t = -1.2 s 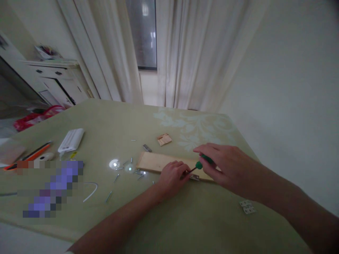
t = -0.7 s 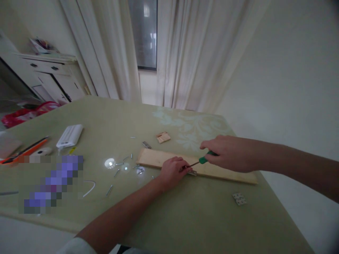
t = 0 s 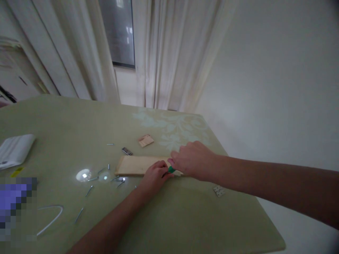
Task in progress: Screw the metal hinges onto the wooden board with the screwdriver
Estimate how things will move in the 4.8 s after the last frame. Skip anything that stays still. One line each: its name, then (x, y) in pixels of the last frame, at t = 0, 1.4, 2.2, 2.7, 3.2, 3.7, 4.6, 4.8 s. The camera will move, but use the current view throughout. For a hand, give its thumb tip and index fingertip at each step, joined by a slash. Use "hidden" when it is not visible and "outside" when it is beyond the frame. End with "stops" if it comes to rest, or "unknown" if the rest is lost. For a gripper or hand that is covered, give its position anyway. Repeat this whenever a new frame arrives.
green-handled screwdriver: (172, 169) (178, 159) (188, 163) (212, 193) (192, 195) (195, 195) stops
long metal hinge: (175, 174) (177, 173) (173, 174) (177, 181) stops
long silver screw: (79, 215) (79, 215) (79, 215) (79, 215) (91, 207) (154, 206) (177, 202) (182, 204)
short silver screw: (136, 187) (136, 187) (136, 187) (136, 187) (136, 187) hidden hidden (146, 188)
left hand: (172, 174)/(171, 177) (173, 176)/(171, 175) (174, 177)/(172, 174) (134, 176)/(138, 174) (86, 214)/(91, 206) (153, 203)/(151, 201) (135, 191)/(139, 194) (143, 189)/(143, 193)
right hand: (174, 161)/(180, 162) (181, 160)/(172, 154) (188, 162)/(186, 159) (218, 201)/(211, 194) (195, 199)/(193, 192) (152, 212)/(152, 204) (178, 201)/(175, 197) (181, 204)/(178, 198)

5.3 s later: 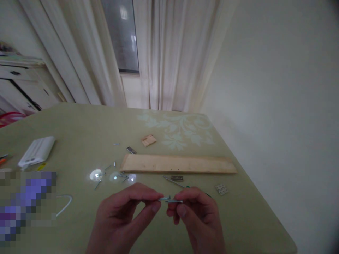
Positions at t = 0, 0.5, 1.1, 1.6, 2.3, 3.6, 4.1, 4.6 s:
small square metal hinge: (221, 189) (221, 189) (221, 189) (221, 189) (221, 189) (222, 187) (228, 193) (232, 186)
long silver screw: (175, 202) (172, 194) (173, 187) (165, 189) hidden hidden hidden hidden
short silver screw: (165, 199) (173, 203) (173, 197) (164, 194) hidden (101, 194) stops
left hand: (158, 203)/(157, 201) (167, 203)/(168, 201) (169, 199)/(168, 193) (160, 189)/(161, 186) (110, 162)/(110, 166) (174, 181)/(178, 183) (177, 175)/(180, 179) unknown
right hand: (178, 207)/(177, 200) (179, 200)/(176, 195) (178, 200)/(178, 197) (170, 194)/(169, 194) (134, 182)/(131, 184) (222, 191)/(222, 189) (227, 198)/(227, 194) (222, 185)/(226, 190)

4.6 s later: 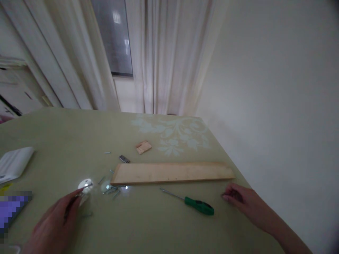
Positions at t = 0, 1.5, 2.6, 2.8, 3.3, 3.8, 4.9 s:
small square metal hinge: (232, 194) (182, 183) (177, 181) (175, 181) (172, 179) stops
right hand: (222, 194)/(226, 199) (181, 186)/(184, 192) (175, 176)/(177, 184) (173, 175)/(175, 186) (172, 176)/(177, 186) (172, 177)/(178, 181) (177, 181)/(176, 183)

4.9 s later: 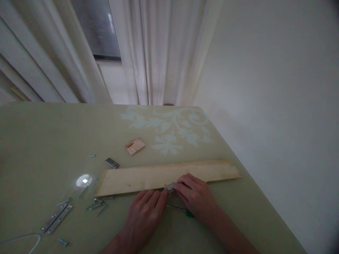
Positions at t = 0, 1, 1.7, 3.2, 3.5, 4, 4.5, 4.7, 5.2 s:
small silver screw: hidden hidden (107, 199) (166, 184) hidden hidden hidden hidden hidden
left hand: (161, 197)/(168, 191) (157, 194)/(166, 189) (102, 210)/(109, 205) (163, 181)/(168, 181) (166, 183)/(170, 182) (162, 182)/(167, 181) (163, 181)/(168, 180) (164, 182)/(169, 180) (165, 183)/(170, 181)

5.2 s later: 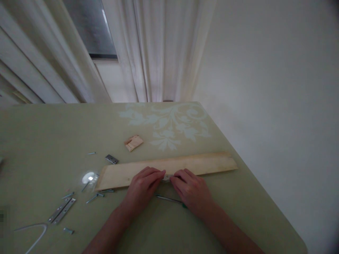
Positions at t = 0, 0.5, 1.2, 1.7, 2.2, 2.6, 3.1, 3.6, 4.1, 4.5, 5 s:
green-handled screwdriver: (184, 205) (184, 205) (203, 191) (191, 182) (188, 179) (184, 180) (160, 175) (150, 171) (151, 169) (152, 164) (150, 169)
left hand: (162, 176)/(167, 174) (162, 175)/(164, 175) (162, 177)/(165, 176) (162, 177)/(165, 176) (162, 178)/(165, 176) (163, 178)/(166, 176) (163, 178)/(166, 175) (160, 179)/(164, 177) (160, 178)/(164, 180) (161, 179)/(163, 182) (165, 175)/(163, 183)
right hand: (174, 182)/(172, 182) (172, 184)/(171, 180) (205, 192)/(207, 187) (193, 179)/(200, 171) (192, 174)/(199, 167) (187, 173)/(194, 168) (170, 173)/(166, 163) (147, 170)/(161, 154) (152, 174)/(157, 153) (150, 168)/(155, 152) (148, 172)/(142, 156)

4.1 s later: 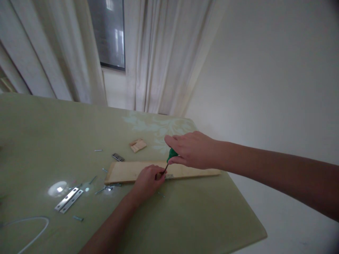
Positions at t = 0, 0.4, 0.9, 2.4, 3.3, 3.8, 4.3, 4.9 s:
green-handled screwdriver: (171, 157) (171, 154) (173, 155) (183, 154) (180, 156) (181, 159) (184, 158) (183, 156)
right hand: (169, 162)/(172, 149) (167, 158)/(170, 148) (168, 159)/(164, 149) (186, 157)/(177, 146) (183, 162)/(175, 150) (179, 167)/(177, 154) (186, 164)/(180, 154) (185, 163)/(183, 155)

